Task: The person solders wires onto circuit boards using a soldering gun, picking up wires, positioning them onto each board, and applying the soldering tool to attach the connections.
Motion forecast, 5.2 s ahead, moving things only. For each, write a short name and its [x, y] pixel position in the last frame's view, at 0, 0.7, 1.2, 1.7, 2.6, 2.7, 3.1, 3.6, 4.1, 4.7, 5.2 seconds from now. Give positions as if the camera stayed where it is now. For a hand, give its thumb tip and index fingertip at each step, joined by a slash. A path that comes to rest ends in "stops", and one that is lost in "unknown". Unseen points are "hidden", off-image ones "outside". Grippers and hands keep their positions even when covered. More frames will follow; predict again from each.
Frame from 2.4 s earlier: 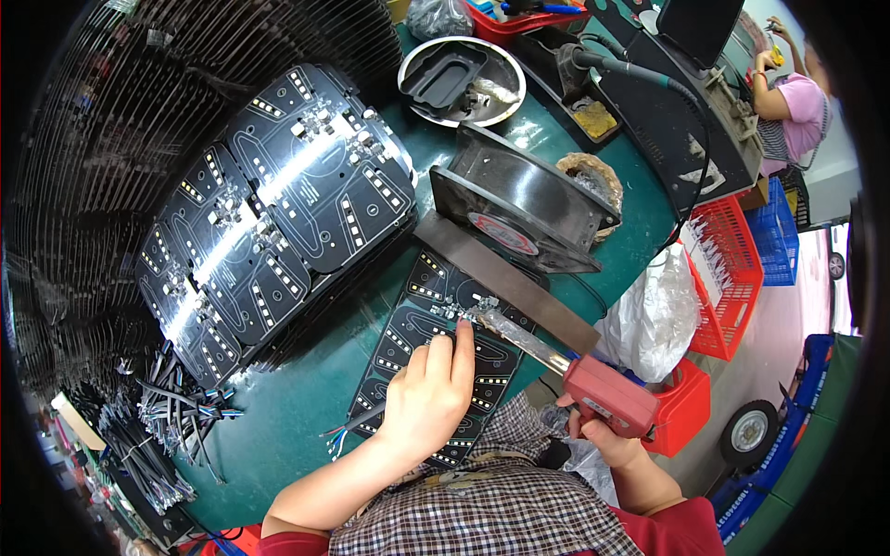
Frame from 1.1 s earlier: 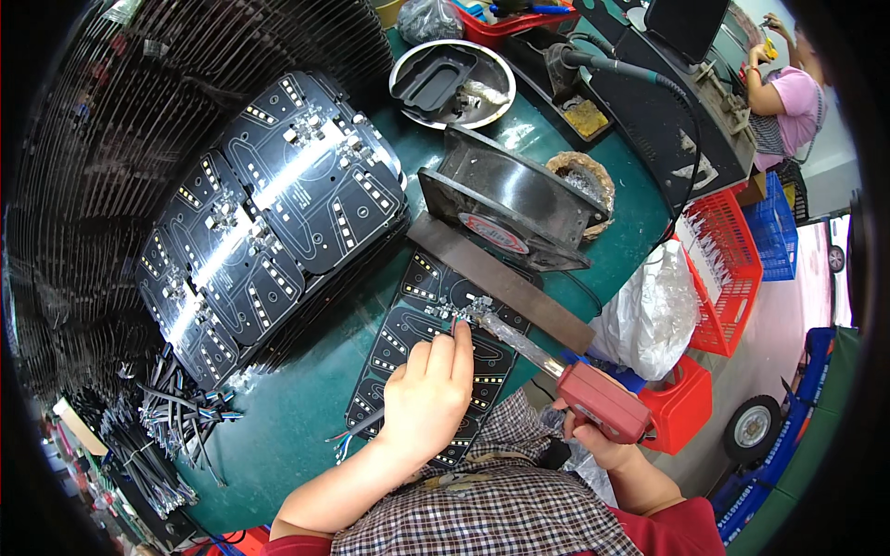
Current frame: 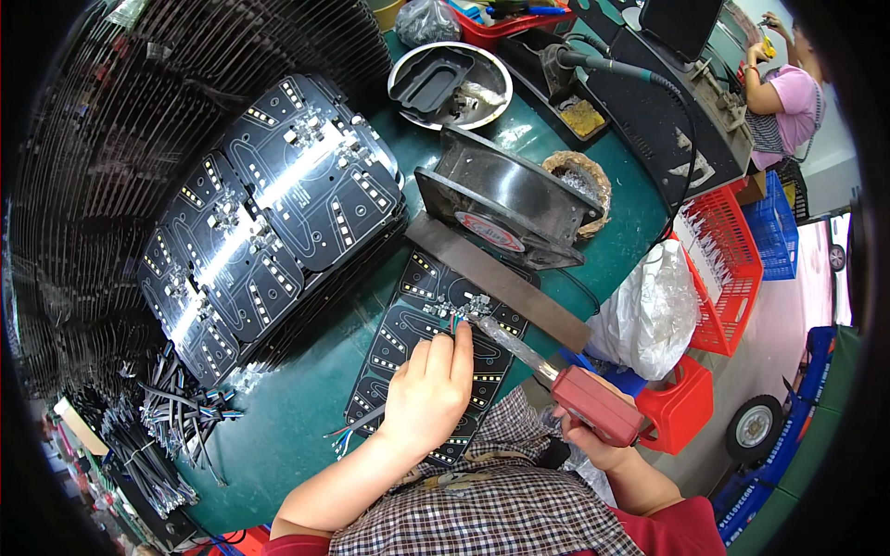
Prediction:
red soldering gun: [581, 396] [588, 398] [574, 399] [591, 393] [589, 398] [592, 396] [581, 387] [574, 386] [665, 425] [609, 311] [613, 295]
black circuit board panel: [438, 347] [438, 347] [438, 347] [438, 347] [438, 347] [438, 347] [438, 347] [438, 347] [438, 347] [437, 345] outside
black cable with colored wires: [369, 416] [370, 416] [371, 416] [372, 414] [371, 416] [371, 416] [372, 416] [375, 417] [381, 413] [438, 354] outside
right hand: [558, 437]/[569, 378] [561, 434]/[572, 376] [552, 436]/[567, 379] [572, 435]/[570, 382] [554, 438]/[568, 379] [563, 436]/[571, 376] [565, 431]/[565, 376] [555, 428]/[567, 368] [630, 447]/[629, 408] [557, 324]/[642, 297] [565, 306]/[641, 277]

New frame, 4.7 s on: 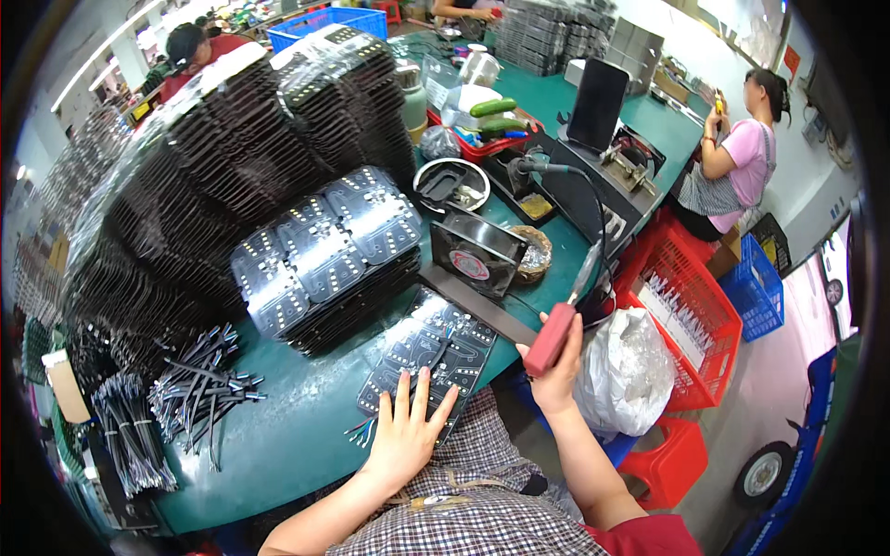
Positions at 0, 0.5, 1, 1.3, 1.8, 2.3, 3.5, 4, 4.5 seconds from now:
red soldering gun: [555, 331] [554, 316] [563, 299] [565, 292] [559, 322] [547, 333] [541, 335] [553, 339] [548, 340]
black circuit board panel: [428, 361] [297, 530] outside [308, 555] hidden hidden hidden hidden hidden
black circuit board panel: [325, 247] [325, 247] [325, 247] [325, 247] [325, 247] [320, 249] [354, 381] [363, 371] [420, 365]
black cable with colored wires: [428, 370] outside outside hidden hidden hidden hidden hidden hidden
left hand: [428, 431]/[449, 391] outside/[259, 549] outside outside/[337, 549] [266, 490]/[280, 489] [258, 284]/[227, 249] [420, 349]/[437, 355] [376, 445]/[376, 403] [456, 420]/[449, 381]
right hand: [519, 349]/[575, 313] [521, 330]/[571, 299] [540, 308]/[582, 280] [543, 303]/[583, 272] [531, 334]/[579, 308] [516, 347]/[568, 319] stops

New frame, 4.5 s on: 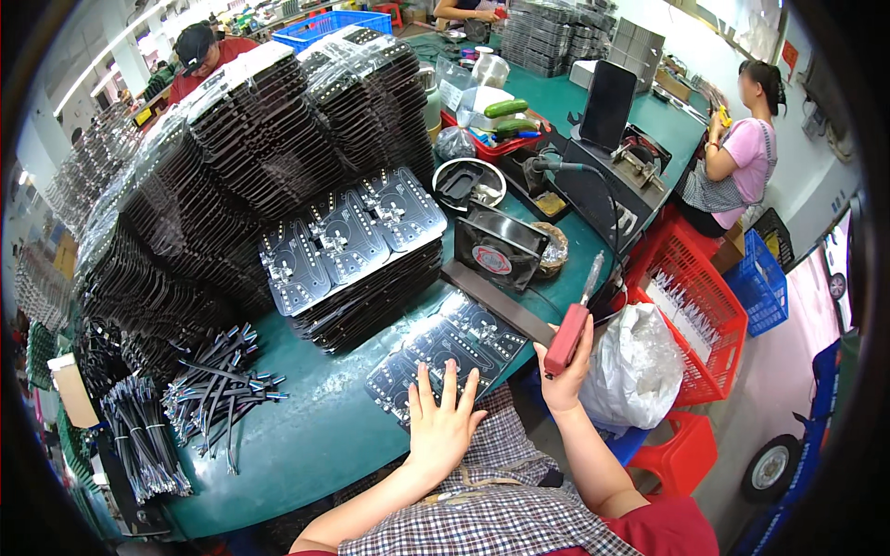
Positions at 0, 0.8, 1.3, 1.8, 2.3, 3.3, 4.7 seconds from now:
red soldering gun: [570, 332] [609, 361] [580, 431] [532, 441] [521, 447] [507, 453] [521, 456]
black cable with colored wires: hidden hidden [222, 389] [333, 465] [340, 471] stops
left hand: [481, 413]/[475, 374] [247, 385]/[250, 367] [279, 390]/[283, 374] [387, 444]/[396, 423] [402, 440]/[403, 418] [404, 438]/[402, 419] [395, 445]/[404, 421]
right hand: [536, 346]/[590, 313] [579, 370]/[633, 345] [531, 464]/[554, 417] [516, 478]/[509, 444] [511, 482]/[507, 444] [495, 487]/[498, 437] [502, 494]/[508, 444]

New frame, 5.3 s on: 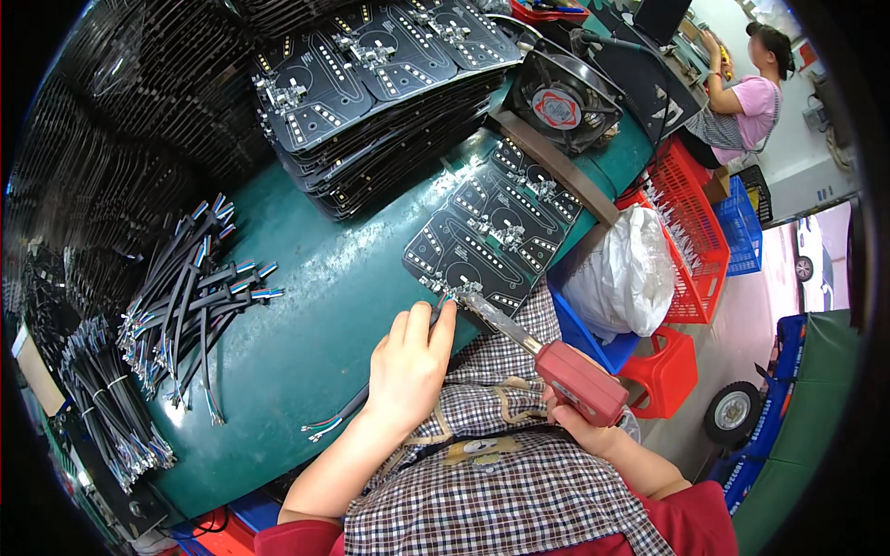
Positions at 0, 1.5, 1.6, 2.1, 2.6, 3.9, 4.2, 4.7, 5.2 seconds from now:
red soldering gun: [567, 371] [564, 383] [561, 382] [593, 371] [618, 324] [615, 326] [599, 323] [593, 323] [586, 325]
left hand: [432, 341]/[448, 304] [437, 346]/[451, 306] [438, 346]/[452, 306] [441, 344]/[450, 304] [283, 313]/[274, 282] [463, 289]/[477, 250] [466, 297]/[483, 251] stops
right hand: [543, 415]/[551, 360] [539, 425]/[553, 368] [538, 424]/[552, 367] [554, 412]/[563, 364] [598, 363]/[585, 334] [593, 362]/[587, 315] [582, 363]/[578, 311] [575, 365]/[570, 316] [571, 365]/[576, 310]

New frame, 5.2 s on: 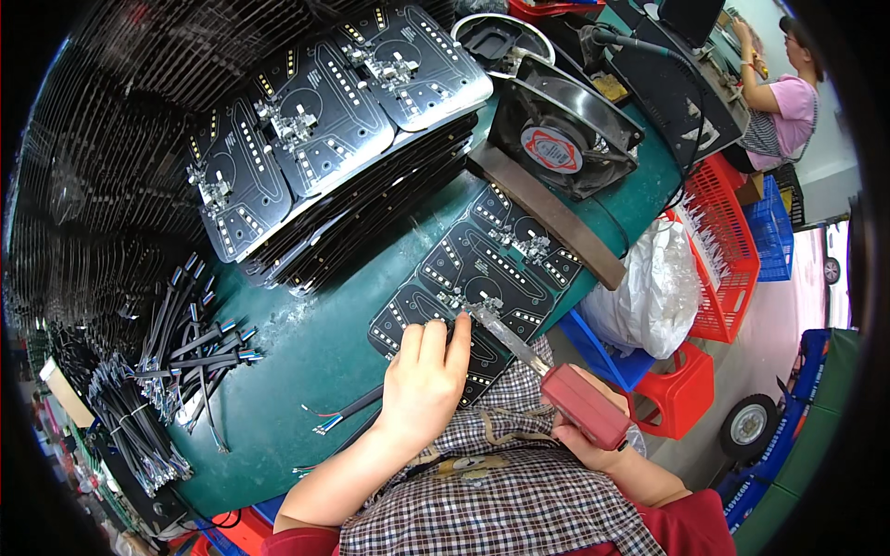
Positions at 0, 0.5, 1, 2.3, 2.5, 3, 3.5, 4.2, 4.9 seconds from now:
red soldering gun: [570, 393] [581, 381] [587, 385] [586, 392] [584, 391] [579, 386] [587, 386] [551, 401] [573, 388]
left hand: [447, 361]/[459, 315] [447, 361]/[461, 315] [450, 359]/[461, 314] [451, 358]/[461, 312] [451, 357]/[463, 312] [451, 357]/[462, 314] [450, 356]/[463, 314] [422, 334]/[434, 312] [403, 338]/[411, 315]
right hand: [547, 432]/[563, 376] [554, 429]/[560, 370] [554, 430]/[565, 371] [553, 432]/[570, 373] [551, 434]/[566, 375] [553, 430]/[565, 370] [554, 432]/[567, 372] [533, 438]/[566, 371] [560, 431]/[589, 356]

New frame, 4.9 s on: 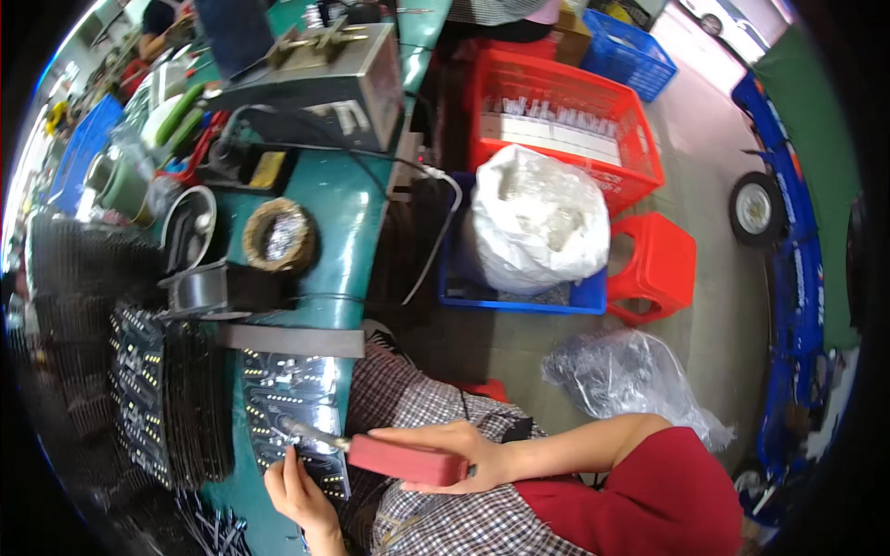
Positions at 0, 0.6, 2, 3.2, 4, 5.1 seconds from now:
red soldering gun: [389, 456] [432, 429] [443, 424] [439, 429] stops
left hand: [299, 463]/[288, 448] [323, 451]/[309, 438] [330, 459]/[309, 432] [331, 456]/[315, 430] stops
right hand: [413, 490]/[380, 426] [440, 473]/[418, 425] [447, 471]/[429, 421] [441, 477]/[430, 424] stops

